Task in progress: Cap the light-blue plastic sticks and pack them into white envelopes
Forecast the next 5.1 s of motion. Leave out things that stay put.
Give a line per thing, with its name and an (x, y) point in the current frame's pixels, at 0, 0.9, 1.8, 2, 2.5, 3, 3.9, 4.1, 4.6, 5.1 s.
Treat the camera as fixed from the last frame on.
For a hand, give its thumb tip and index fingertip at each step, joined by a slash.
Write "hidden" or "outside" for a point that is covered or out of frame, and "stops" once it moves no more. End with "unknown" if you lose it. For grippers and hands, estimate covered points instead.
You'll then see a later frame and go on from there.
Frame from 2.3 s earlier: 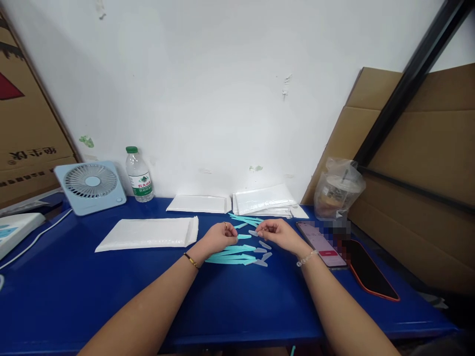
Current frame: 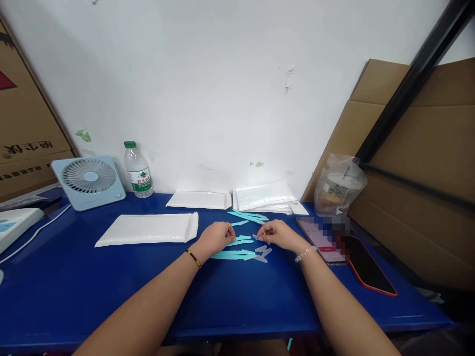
light-blue plastic stick: hidden hidden (234, 252) (234, 252) (234, 252) (237, 238) (237, 237) (237, 237) (238, 237) hidden
clear plastic cap: hidden (261, 249) (258, 240) (252, 242) hidden hidden hidden hidden hidden hidden
clear plastic cap: hidden (271, 255) (271, 255) (271, 255) (272, 260) (259, 236) (254, 236) (255, 236) (252, 236) hidden
left hand: (235, 239)/(234, 241) (236, 236)/(235, 238) (237, 243)/(234, 243) (240, 243)/(238, 244) (237, 251)/(235, 247) (233, 237)/(231, 241) (232, 236)/(231, 239) (232, 236)/(231, 239) (234, 237)/(233, 239) (239, 262)/(237, 252)
right hand: (259, 239)/(258, 240) (253, 236)/(251, 237) (260, 243)/(260, 243) (251, 243)/(252, 243) (274, 267)/(267, 258) (260, 236)/(259, 239) (255, 235)/(254, 240) (255, 236)/(255, 240) (253, 235)/(251, 239) (262, 266)/(261, 257)

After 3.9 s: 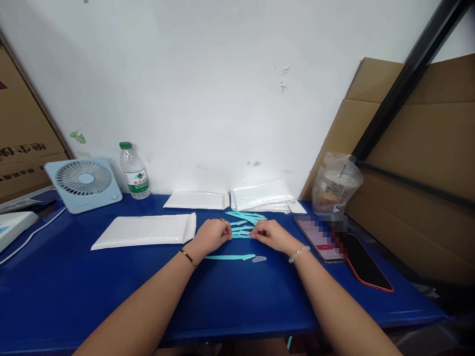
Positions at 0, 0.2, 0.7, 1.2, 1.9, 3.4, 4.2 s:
bunch of light-blue plastic sticks: hidden hidden hidden (239, 220) (239, 224) (247, 258) (248, 263)
left hand: (231, 236)/(229, 239) (230, 236)/(229, 239) (233, 237)/(232, 239) (238, 262)/(236, 252) (238, 239)/(237, 223) (245, 260)/(244, 250) (268, 262)/(256, 263)
right hand: (253, 235)/(253, 239) (253, 235)/(253, 239) (251, 235)/(250, 239) (260, 265)/(259, 256) (248, 241)/(248, 220) (258, 262)/(251, 254) (245, 243)/(235, 219)

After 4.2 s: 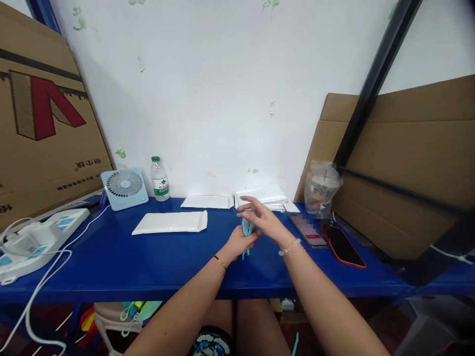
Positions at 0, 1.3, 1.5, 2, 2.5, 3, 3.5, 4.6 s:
white padded envelope: (171, 222) (224, 218) (226, 218) (231, 214) (236, 219) (229, 211) (241, 205) (224, 233)
bunch of light-blue plastic sticks: (246, 233) (259, 208) (262, 203) (250, 178) hidden hidden hidden hidden
left hand: (261, 235)/(253, 239) (226, 226)/(229, 215) (235, 223)/(238, 212) (235, 205)/(243, 198) (242, 225)/(249, 208) (228, 209)/(243, 200) (236, 194)/(234, 193) (216, 266)/(214, 249)
right hand: (244, 216)/(237, 204) (263, 195)/(260, 204) (260, 195)/(254, 201) (233, 185)/(232, 186) (227, 189)/(235, 191) (248, 206)/(241, 198) (247, 200)/(248, 199) (237, 241)/(235, 245)

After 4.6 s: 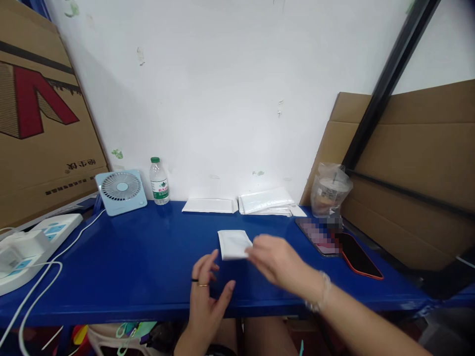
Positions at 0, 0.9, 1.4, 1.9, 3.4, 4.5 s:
white padded envelope: (235, 244) (210, 202) stops
white padded envelope: (266, 200) (259, 200) (256, 209) (229, 209) (221, 212) (203, 218)
right hand: (251, 255)/(248, 259) (265, 206)/(258, 194) (263, 206)/(261, 209) (259, 210)/(251, 215) (262, 213)/(260, 214) (254, 230)/(253, 233)

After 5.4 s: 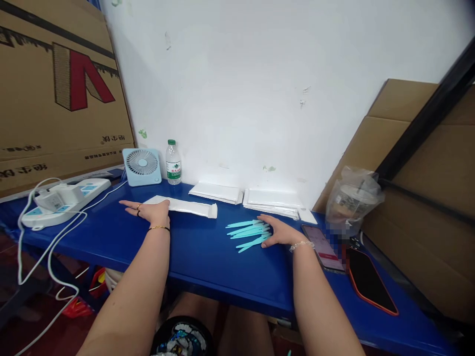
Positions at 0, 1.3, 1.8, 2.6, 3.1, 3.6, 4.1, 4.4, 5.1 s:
light-blue plastic stick: hidden hidden hidden hidden (248, 234) (247, 224) hidden hidden hidden
light-blue plastic stick: hidden hidden hidden hidden hidden hidden (253, 233) (248, 225) hidden
left hand: (171, 199)/(129, 200) (240, 218)/(234, 214) (241, 228)/(238, 225) (245, 222)/(247, 219) (246, 232)/(244, 229) (242, 226)/(239, 227) (251, 233)/(247, 234) (245, 225)/(242, 226) (246, 227)/(244, 226)
right hand: (265, 247)/(257, 216) (263, 226)/(264, 227) (252, 229)/(252, 228) (265, 224)/(263, 222) (258, 236)/(259, 235) (267, 231)/(268, 231) (264, 239)/(265, 237) (268, 232)/(270, 230) (266, 231)/(267, 229)

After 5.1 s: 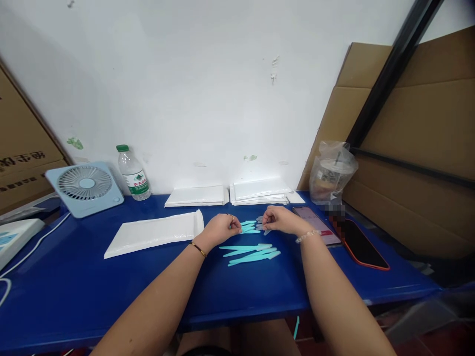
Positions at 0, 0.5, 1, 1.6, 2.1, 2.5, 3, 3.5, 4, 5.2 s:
light-blue plastic stick: hidden (253, 258) (253, 258) (253, 258) (251, 256) (251, 251) (246, 234) hidden hidden hidden
light-blue plastic stick: hidden (257, 263) (257, 263) (257, 263) (257, 263) (257, 263) (257, 263) (251, 230) (245, 222) (239, 211)
left hand: (243, 232)/(240, 230) (247, 240)/(243, 240) (248, 244)/(245, 239) (241, 244)/(236, 242) (252, 251)/(246, 245) (249, 252)/(245, 250) (248, 244)/(243, 236) (249, 233)/(246, 235) (244, 223)/(244, 227) (233, 214)/(233, 214)
right hand: (264, 230)/(265, 227) (263, 241)/(264, 238) (267, 230)/(266, 231) (268, 241)/(268, 238) (269, 253)/(266, 251) (263, 254)/(263, 248) (265, 233)/(266, 229) (263, 218)/(256, 215) (262, 218)/(258, 215) (261, 199)/(264, 210)

